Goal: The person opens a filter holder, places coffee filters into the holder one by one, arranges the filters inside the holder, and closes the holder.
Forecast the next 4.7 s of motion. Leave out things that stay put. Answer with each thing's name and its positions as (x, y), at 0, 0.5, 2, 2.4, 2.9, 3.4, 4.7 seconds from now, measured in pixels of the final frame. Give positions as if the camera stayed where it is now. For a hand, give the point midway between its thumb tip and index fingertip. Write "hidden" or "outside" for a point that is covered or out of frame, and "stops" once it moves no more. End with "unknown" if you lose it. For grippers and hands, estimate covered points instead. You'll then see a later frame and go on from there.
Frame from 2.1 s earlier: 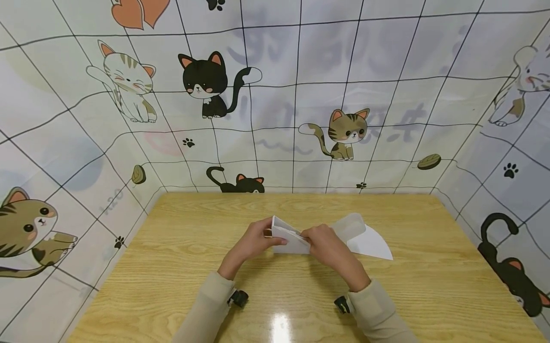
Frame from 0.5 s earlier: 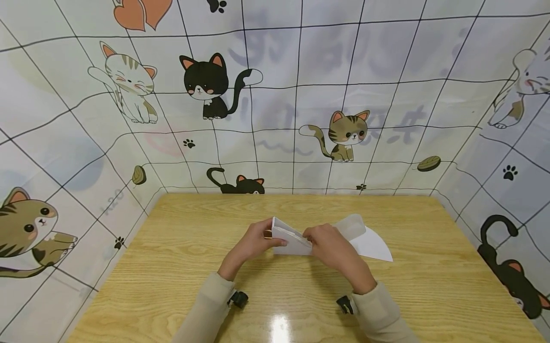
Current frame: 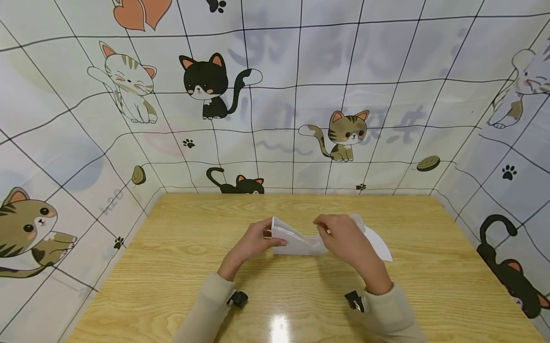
right hand: (319, 226) (352, 206) (383, 213) (385, 220) (383, 227) (383, 231) (381, 241)

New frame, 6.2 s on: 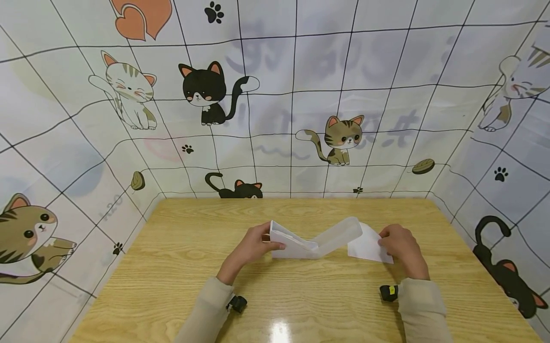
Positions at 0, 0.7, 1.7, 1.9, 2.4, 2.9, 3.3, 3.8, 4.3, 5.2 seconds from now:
white fan-shaped paper coffee filter: (368, 245) (370, 239) (371, 236) (371, 234) (372, 230) (374, 225) (375, 221) (376, 213) (376, 207) (370, 203)
right hand: (385, 240) (389, 236) (391, 232) (391, 231) (393, 228) (395, 224) (397, 220) (399, 213) (401, 206) (396, 203)

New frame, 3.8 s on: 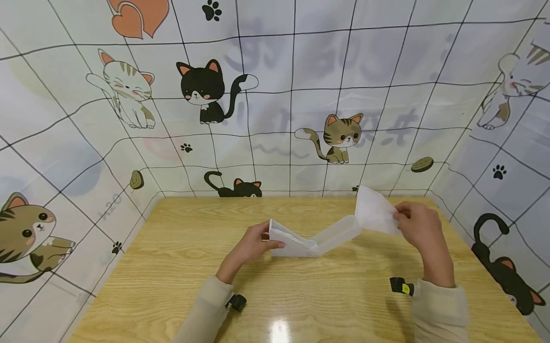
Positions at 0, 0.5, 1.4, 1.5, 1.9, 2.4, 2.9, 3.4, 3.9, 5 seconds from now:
white fan-shaped paper coffee filter: (375, 212) (375, 205) (369, 201) (367, 201) (359, 203) (353, 205) (353, 205) (345, 206) (336, 209) (325, 211)
right hand: (398, 212) (400, 204) (395, 201) (393, 201) (385, 202) (377, 203) (376, 203) (369, 204) (360, 206) (348, 209)

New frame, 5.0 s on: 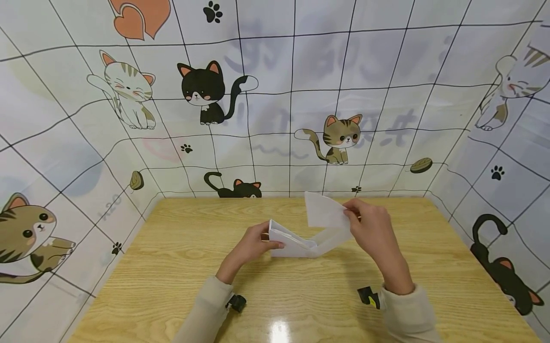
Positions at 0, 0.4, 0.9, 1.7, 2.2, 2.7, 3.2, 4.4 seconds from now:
white fan-shaped paper coffee filter: (325, 212) (320, 214) (315, 216) (306, 219) (301, 221) (297, 224) (294, 225) (290, 230)
right hand: (348, 209) (342, 211) (337, 213) (326, 217) (320, 219) (317, 221) (313, 222) (308, 228)

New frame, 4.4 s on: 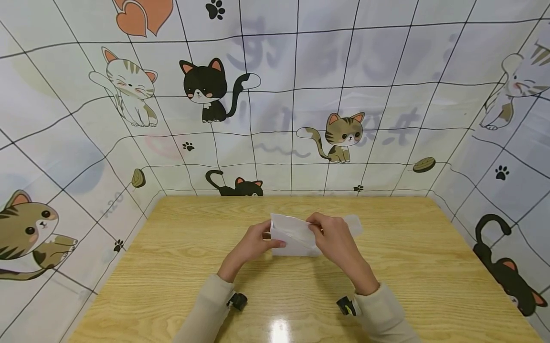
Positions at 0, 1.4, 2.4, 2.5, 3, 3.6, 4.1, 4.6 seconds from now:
right hand: (310, 227) (307, 230) (308, 232) (308, 232) (308, 234) stops

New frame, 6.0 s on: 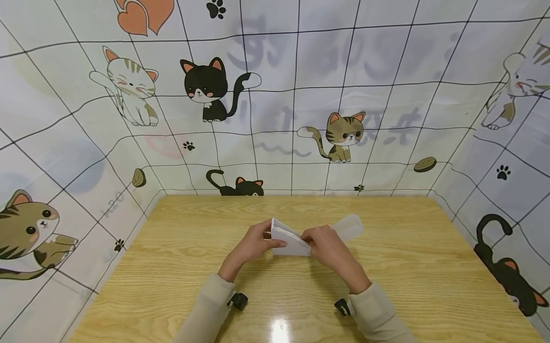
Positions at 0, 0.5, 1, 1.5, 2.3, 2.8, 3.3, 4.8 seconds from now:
right hand: (309, 243) (315, 233) (334, 217) (365, 213) (358, 223) (359, 226) (359, 226) (353, 223)

